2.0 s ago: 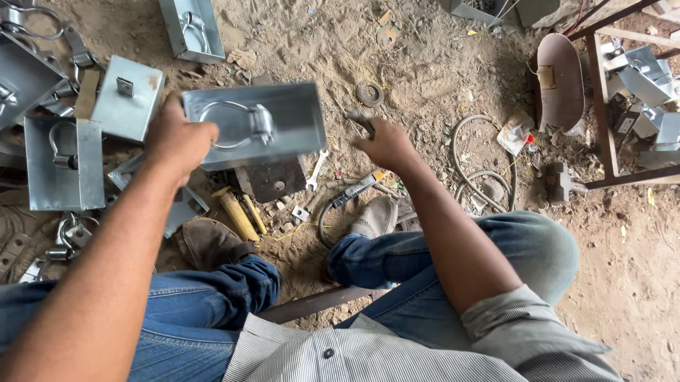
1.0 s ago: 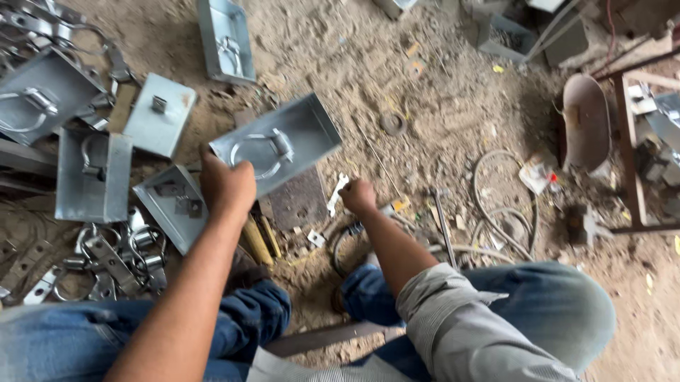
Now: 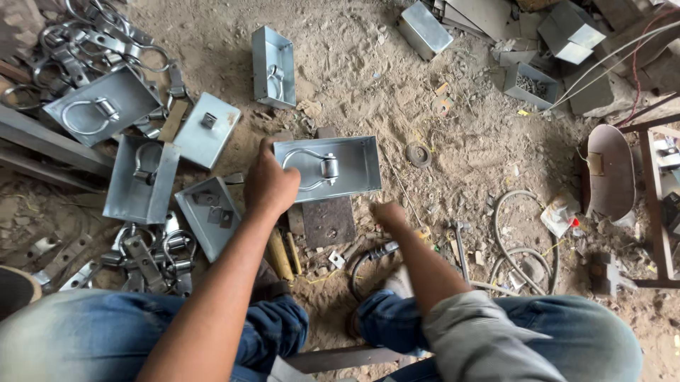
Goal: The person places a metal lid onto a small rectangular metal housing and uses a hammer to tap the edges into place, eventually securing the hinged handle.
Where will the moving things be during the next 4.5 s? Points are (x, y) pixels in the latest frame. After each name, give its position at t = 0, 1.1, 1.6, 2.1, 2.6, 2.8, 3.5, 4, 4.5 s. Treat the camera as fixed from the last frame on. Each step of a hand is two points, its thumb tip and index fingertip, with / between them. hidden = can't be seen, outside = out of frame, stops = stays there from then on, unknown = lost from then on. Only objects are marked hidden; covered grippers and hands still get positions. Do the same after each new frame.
open metal box with ring handle: (327, 168) (328, 174) (332, 178) stops
small open-ended wrench: hidden (352, 202) (333, 209) (347, 203) (359, 199) (371, 189) (364, 168) (351, 206) (340, 211)
left hand: (286, 172)/(276, 141) (284, 178)/(271, 141) (293, 177)/(278, 144) (297, 182)/(281, 148) (289, 179)/(269, 138) (289, 181)/(276, 144) (293, 178)/(279, 144) (289, 179)/(275, 143) (288, 181)/(273, 146)
right hand: (386, 216)/(383, 209) (369, 190)/(376, 189) (345, 185)/(349, 190) (334, 183)/(332, 187) (374, 173)/(372, 173) (389, 170)/(382, 165) (396, 155)/(385, 151) (374, 184)/(372, 182) (360, 194)/(359, 193)

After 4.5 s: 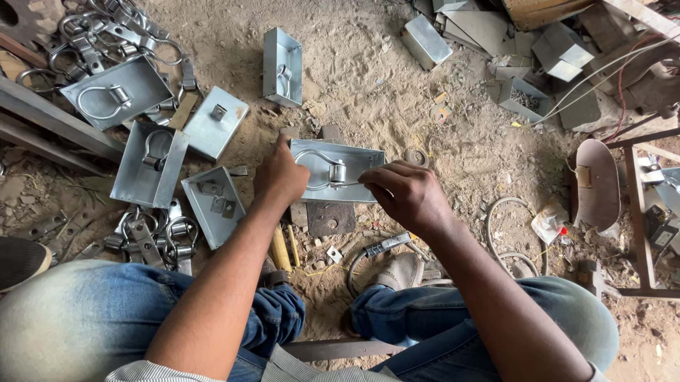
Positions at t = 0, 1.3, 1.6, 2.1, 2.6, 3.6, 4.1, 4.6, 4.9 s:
small open-ended wrench: (351, 184) (348, 184) (352, 186) (356, 180) (341, 184) (357, 170) (356, 179) stops

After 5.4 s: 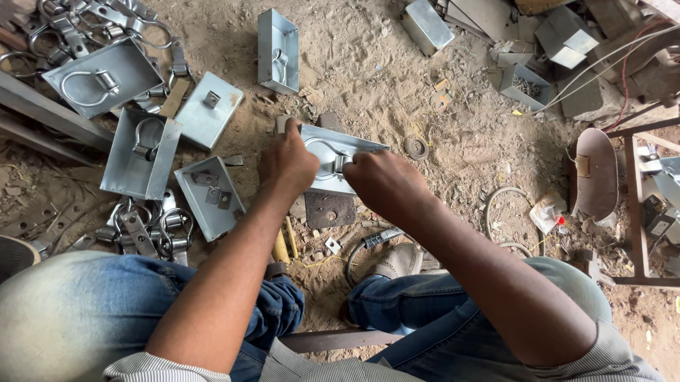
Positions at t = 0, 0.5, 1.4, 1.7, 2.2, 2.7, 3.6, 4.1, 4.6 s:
small open-ended wrench: (340, 174) (347, 173) (359, 172) (351, 171) (350, 173) (347, 173) (408, 120) (637, 100) (372, 161)
left hand: (302, 156)/(290, 121) (306, 160)/(295, 122) (293, 158)/(279, 122) (291, 160)/(277, 123) (292, 159)/(276, 123) (292, 161)/(277, 124) (290, 159)/(273, 125) (288, 157)/(274, 126) (290, 153)/(273, 119)
right hand: (362, 172)/(364, 175) (360, 175)/(362, 176) (368, 173)/(373, 173) (363, 176)/(363, 168) (362, 175)/(364, 171) (358, 175)/(359, 172) (414, 130)/(408, 123) (641, 114)/(636, 92) (380, 159)/(381, 158)

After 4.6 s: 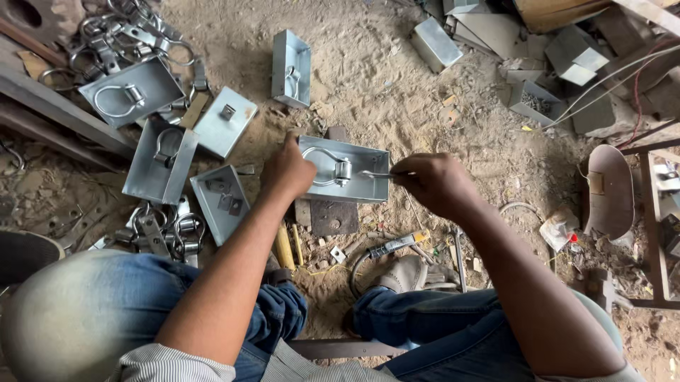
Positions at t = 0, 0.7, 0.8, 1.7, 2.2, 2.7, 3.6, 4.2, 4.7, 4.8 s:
small open-ended wrench: (382, 175) (355, 186) (351, 185) (348, 184) (351, 182) (359, 184) (358, 183) (361, 181) stops
right hand: (391, 173)/(392, 172) (371, 182)/(373, 185) (367, 181)/(369, 183) (365, 178)/(365, 184) (365, 179)/(365, 184) (369, 183)/(377, 185) (370, 186)/(374, 185) (374, 178)/(376, 180) (381, 178)/(379, 177) (380, 181)/(379, 178)

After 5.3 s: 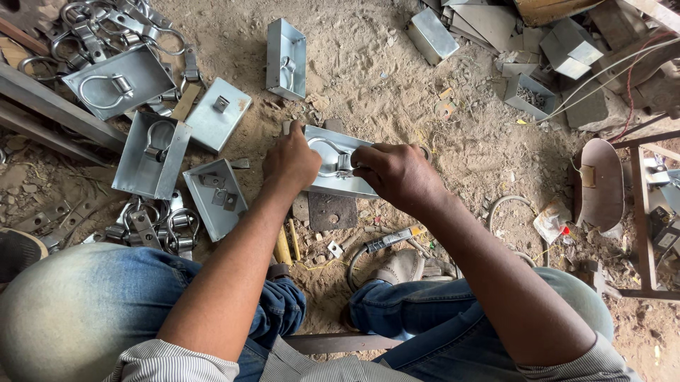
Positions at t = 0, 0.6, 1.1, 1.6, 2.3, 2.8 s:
right hand: (355, 169)/(358, 163) (347, 189)/(340, 184) (355, 170)/(359, 166) (353, 163)/(359, 162) (362, 163)/(369, 158) (347, 168)/(349, 158)

